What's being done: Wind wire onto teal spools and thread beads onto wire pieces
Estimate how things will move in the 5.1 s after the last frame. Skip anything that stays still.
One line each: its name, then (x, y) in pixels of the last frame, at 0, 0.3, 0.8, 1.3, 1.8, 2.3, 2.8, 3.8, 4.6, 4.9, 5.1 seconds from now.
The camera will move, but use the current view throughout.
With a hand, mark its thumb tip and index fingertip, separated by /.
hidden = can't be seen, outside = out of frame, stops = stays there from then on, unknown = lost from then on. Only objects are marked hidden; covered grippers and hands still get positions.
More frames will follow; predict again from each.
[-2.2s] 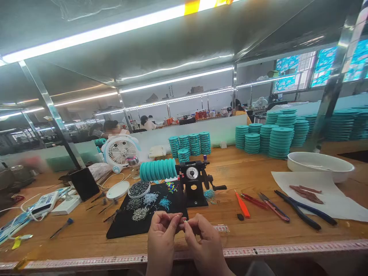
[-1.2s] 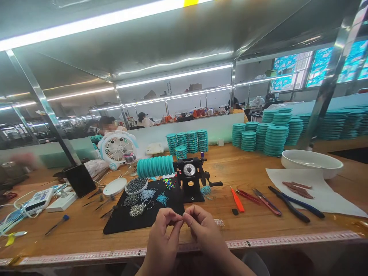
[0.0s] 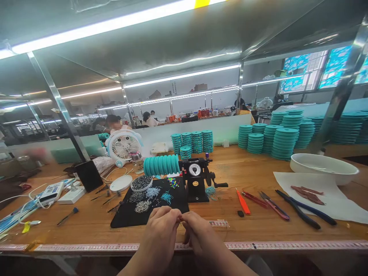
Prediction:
thin wire piece with small beads: (181, 219) (180, 220) (179, 221) (181, 221) (181, 222) (180, 222) (183, 222) hidden (180, 221) (193, 218) (196, 220)
left hand: (175, 219)/(180, 225) (175, 219)/(179, 226) (174, 221)/(180, 223) (176, 221)/(180, 227) (175, 223)/(179, 228) (174, 225)/(180, 229) (176, 226)/(181, 232) (178, 234)/(178, 246) (179, 220)/(177, 228) (191, 215)/(188, 216) (196, 206)/(192, 206)
right hand: (187, 224)/(176, 225) (185, 221)/(180, 230) (183, 225)/(182, 230) (186, 225)/(180, 231) (187, 227)/(180, 222) (189, 233)/(180, 232) (188, 223)/(185, 233) (193, 243)/(183, 242) (224, 201)/(222, 204) (203, 212)/(200, 220) (186, 239)/(180, 240)

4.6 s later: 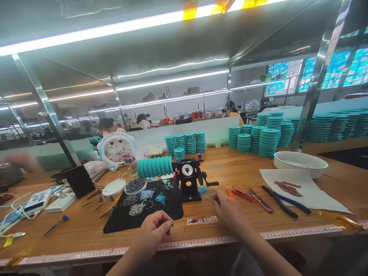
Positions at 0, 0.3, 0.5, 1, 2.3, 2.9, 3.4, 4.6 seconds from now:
thin wire piece with small beads: (174, 221) (186, 217) (189, 218) (185, 207) (196, 216) (193, 200) (193, 201) (193, 196)
left hand: (172, 220)/(171, 227) (184, 214)/(181, 215) (189, 205)/(185, 205) (189, 199)/(187, 200) (186, 201)/(183, 202) (192, 200)/(186, 200) (194, 203)/(191, 203) (194, 196)/(194, 201)
right hand: (216, 199)/(213, 202) (195, 210)/(192, 218) (180, 237)/(174, 239) (187, 216)/(180, 217) (211, 211)/(211, 216) (196, 202)/(195, 205) (196, 199)/(194, 207) (197, 191)/(193, 198)

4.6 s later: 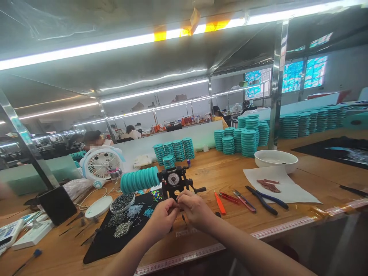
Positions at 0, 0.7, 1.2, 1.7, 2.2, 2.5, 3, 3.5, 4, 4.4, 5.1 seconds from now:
thin wire piece with small beads: (179, 209) (180, 208) (176, 212) (178, 209) (179, 205) (176, 214) (180, 211) (174, 217) (175, 213) (177, 209) (175, 211)
left hand: (180, 208)/(180, 213) (177, 212)/(178, 214) (176, 207)/(175, 209) (178, 209)/(179, 213) (178, 212)/(181, 217) (174, 207)/(175, 211) (180, 218)/(182, 219) (174, 209)/(171, 214) (176, 212)/(174, 218) (175, 218)/(179, 220) (173, 218)/(177, 221)
right hand: (182, 203)/(179, 211) (183, 194)/(181, 198) (175, 210)/(180, 219) (180, 208)/(179, 215) (182, 196)/(179, 201) (178, 214)/(180, 222) (179, 198)/(176, 204) (175, 218)/(175, 219) (179, 215)/(175, 223) (178, 199)/(175, 204) (176, 203)/(173, 210)

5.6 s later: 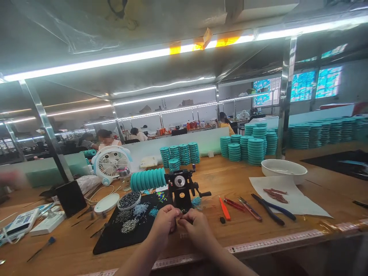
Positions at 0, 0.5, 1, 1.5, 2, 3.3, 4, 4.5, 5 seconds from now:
thin wire piece with small beads: (181, 216) (183, 211) (180, 217) (182, 213) (177, 212) (180, 212) (183, 211) (189, 212) (189, 213)
left hand: (178, 211)/(177, 216) (181, 217)/(184, 220) (180, 211)/(179, 216) (179, 212)/(180, 217) (178, 212)/(179, 218) (178, 211)/(178, 217) (184, 214)/(184, 221) (189, 210)/(191, 212) (189, 209)/(188, 212)
right hand: (183, 220)/(182, 227) (182, 200)/(180, 205) (185, 216)/(179, 222) (183, 203)/(181, 205) (182, 211)/(176, 216) (183, 204)/(182, 206) (187, 210)/(186, 218) (187, 201)/(191, 207) (192, 197)/(192, 202)

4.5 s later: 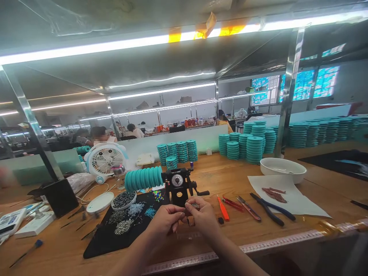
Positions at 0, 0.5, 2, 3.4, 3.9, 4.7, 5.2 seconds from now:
thin wire piece with small beads: (187, 214) (187, 215) (176, 242) (175, 242) (176, 240) (176, 243) (176, 257)
left hand: (186, 212)/(188, 213) (187, 211)/(185, 214) (180, 227)/(179, 233) (176, 238)/(172, 241) (176, 240)/(174, 244) (177, 242)/(177, 251) (179, 260)/(180, 270)
right hand: (185, 202)/(188, 208) (190, 198)/(190, 204) (174, 220)/(179, 229) (182, 239)/(183, 242) (182, 239)/(182, 242) (175, 230)/(179, 238) (174, 253)/(181, 261)

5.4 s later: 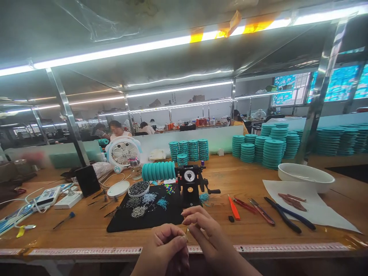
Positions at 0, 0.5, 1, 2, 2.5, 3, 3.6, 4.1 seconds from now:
thin wire piece with small beads: (187, 232) (184, 225) (183, 226) hidden hidden (183, 248) (180, 244) (178, 249)
left hand: (187, 234)/(184, 242) (184, 225)/(184, 226) (182, 228)/(180, 230) (146, 218)/(151, 214) (147, 211)/(147, 210) (146, 207)/(148, 208) (177, 264)/(184, 233) (178, 265)/(184, 237)
right hand: (189, 227)/(185, 232) (183, 227)/(184, 241) (192, 223)/(192, 231) unknown

